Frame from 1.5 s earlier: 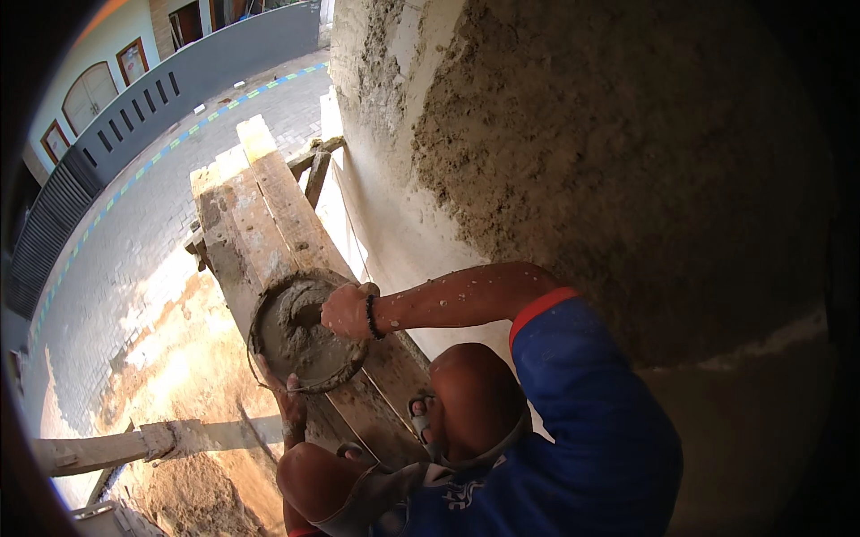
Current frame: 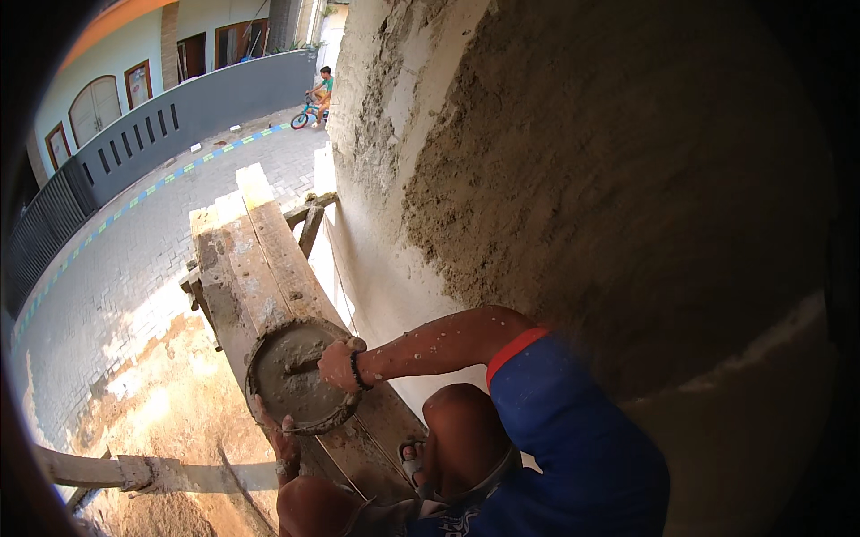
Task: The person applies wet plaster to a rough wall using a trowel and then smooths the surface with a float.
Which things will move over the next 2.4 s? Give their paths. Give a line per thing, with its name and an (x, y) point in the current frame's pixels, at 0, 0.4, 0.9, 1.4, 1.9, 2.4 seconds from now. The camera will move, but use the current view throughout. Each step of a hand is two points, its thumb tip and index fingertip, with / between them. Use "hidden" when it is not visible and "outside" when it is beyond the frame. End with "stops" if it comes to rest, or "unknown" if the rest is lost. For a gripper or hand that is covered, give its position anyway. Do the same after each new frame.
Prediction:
right hand: (337, 377)/(337, 373) (336, 365)/(337, 364) (329, 379)/(331, 377) (334, 389)/(335, 386) (342, 379)/(340, 376) (346, 361)/(343, 358)

